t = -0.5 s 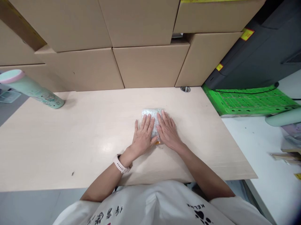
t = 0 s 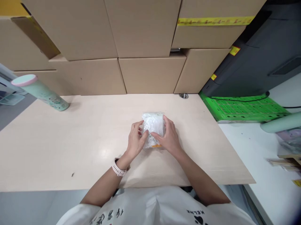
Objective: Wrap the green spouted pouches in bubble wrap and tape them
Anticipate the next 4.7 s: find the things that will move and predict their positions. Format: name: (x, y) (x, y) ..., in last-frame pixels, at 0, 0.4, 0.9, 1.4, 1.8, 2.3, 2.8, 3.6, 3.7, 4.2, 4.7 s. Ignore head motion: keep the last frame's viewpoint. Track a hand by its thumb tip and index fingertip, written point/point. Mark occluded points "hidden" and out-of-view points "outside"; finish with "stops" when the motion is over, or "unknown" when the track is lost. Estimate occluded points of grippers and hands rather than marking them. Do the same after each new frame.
green spouted pouch: hidden hidden (146, 134) (152, 131) (151, 131) (151, 129) (148, 132) (141, 126) (134, 125) (140, 128) (144, 130)
clear bubble wrap sheet: (153, 129) (160, 130) (152, 119) (159, 123) (165, 117) (167, 113) (169, 122) (173, 130) (173, 130) (181, 128) (184, 127)
left hand: (147, 130)/(144, 121) (155, 137)/(149, 124) (151, 133)/(140, 116) (166, 151)/(167, 138) (164, 148)/(157, 138) (159, 145)/(161, 134) (156, 140)/(152, 130) (143, 135)/(144, 128) (135, 130)/(136, 123) (133, 131)/(132, 120) (139, 132)/(134, 123)
right hand: (153, 132)/(163, 115) (171, 123)/(169, 117) (161, 133)/(155, 133) (178, 124)/(175, 122) (189, 118)/(189, 119) (192, 118)/(194, 118) (199, 121)/(195, 114) (162, 133)/(161, 135) (164, 132)/(163, 135) (166, 128)/(163, 126) (153, 134)/(152, 129)

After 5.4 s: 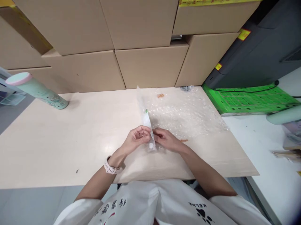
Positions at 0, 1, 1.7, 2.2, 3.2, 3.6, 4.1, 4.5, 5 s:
green spouted pouch: (149, 127) (156, 126) (153, 127) (155, 126) (147, 130) (147, 130) (146, 130) (148, 129) (156, 131)
clear bubble wrap sheet: (181, 117) (182, 116) (180, 118) (181, 117) (169, 119) (168, 118) (167, 117) (169, 119) (168, 116)
left hand: (151, 136)/(151, 132) (154, 138)/(153, 127) (152, 136)/(147, 127) (151, 135)/(147, 128) (146, 130)/(146, 126) stops
right hand: (151, 136)/(150, 140) (162, 125)/(165, 128) (160, 127)/(162, 130) (164, 124)/(168, 127) (156, 125)/(157, 128) (158, 128)/(154, 129) (155, 131)/(156, 136) (153, 131)/(156, 130) (158, 133)/(160, 136)

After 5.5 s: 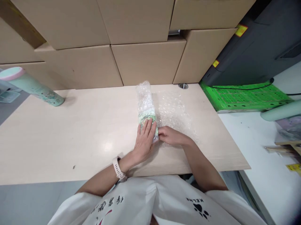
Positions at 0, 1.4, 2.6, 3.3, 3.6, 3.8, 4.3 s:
green spouted pouch: (149, 124) (150, 121) (150, 121) (150, 122) (143, 139) (144, 136) hidden
clear bubble wrap sheet: (162, 114) (149, 114) (149, 113) (149, 117) (142, 137) (144, 140) (151, 121)
left hand: (156, 137)/(157, 122) (159, 140)/(160, 121) (164, 139)/(161, 120) (151, 130)/(155, 113) (132, 122)/(139, 109) (125, 113)/(146, 119) (150, 124)/(147, 114)
right hand: (160, 138)/(159, 143) (153, 132)/(149, 133) (158, 127)/(158, 126) (153, 130)/(151, 124) (156, 147)/(149, 143) (158, 144)/(154, 141) (157, 123)/(156, 117)

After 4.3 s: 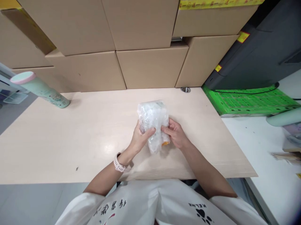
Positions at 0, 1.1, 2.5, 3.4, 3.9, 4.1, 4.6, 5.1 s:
green spouted pouch: hidden hidden (157, 130) (158, 125) (158, 131) (150, 130) (151, 131) (136, 127)
clear bubble wrap sheet: (154, 124) (154, 125) (169, 114) (170, 116) (160, 116) (180, 129) (183, 131) (178, 128)
left hand: (154, 127)/(150, 117) (158, 131)/(156, 117) (159, 135)/(156, 121) (164, 144)/(168, 131) (161, 138)/(162, 123) (142, 135)/(140, 120) (156, 145)/(156, 132) (132, 136)/(125, 121)
right hand: (160, 126)/(158, 121) (158, 128)/(155, 117) (196, 110)/(194, 111) (191, 114)/(189, 115) (180, 132)/(176, 130) (216, 127)/(214, 125) (178, 139)/(175, 132) (176, 136)/(171, 134)

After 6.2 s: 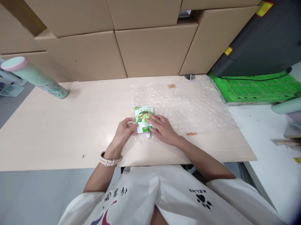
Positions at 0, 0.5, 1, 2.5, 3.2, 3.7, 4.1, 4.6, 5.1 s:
green spouted pouch: (144, 119) (144, 122) (145, 122) (150, 121) (163, 117) (164, 118) (161, 115) stops
clear bubble wrap sheet: (181, 109) (180, 110) (178, 109) (183, 109) (196, 118) (195, 117) (192, 115) stops
left hand: (141, 124)/(136, 121) (139, 121)/(134, 124) (135, 110)/(136, 103) (156, 131)/(155, 123) (167, 128)/(170, 130) (162, 124)/(163, 124) (169, 128)/(172, 128) (168, 131)/(172, 132) (167, 128)/(168, 130)
right hand: (151, 129)/(145, 120) (148, 135)/(152, 134) (150, 135)/(153, 138) (160, 135)/(156, 131) (172, 134)/(169, 133) (175, 125)/(171, 124) (174, 125)/(170, 131) (171, 120)/(170, 124) (169, 119)/(175, 118)

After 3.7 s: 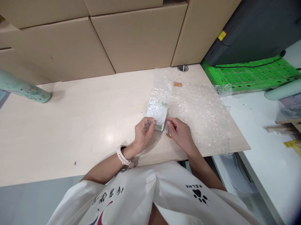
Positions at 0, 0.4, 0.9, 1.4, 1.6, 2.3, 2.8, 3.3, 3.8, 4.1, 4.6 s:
clear bubble wrap sheet: (188, 112) (185, 110) (184, 111) (183, 111) (182, 111) (180, 110) (180, 107) (179, 109) (176, 106) stops
left hand: (155, 122)/(155, 122) (162, 126)/(165, 126) (161, 128)/(166, 129) (160, 126)/(162, 127) (158, 127)/(158, 125) (160, 130)/(161, 128) (144, 119)/(140, 109) (148, 118)/(148, 109) (164, 130)/(169, 122) (159, 134)/(166, 121) (161, 133)/(161, 132)
right hand: (169, 122)/(164, 121) (167, 122)/(164, 128) (164, 117)/(163, 122) (162, 117)/(168, 114) (160, 116)/(167, 115) (157, 115)/(159, 119) (160, 115)/(160, 119) (156, 118)/(153, 117) (174, 112)/(171, 112) (166, 116)/(164, 115) (166, 117)/(165, 115)

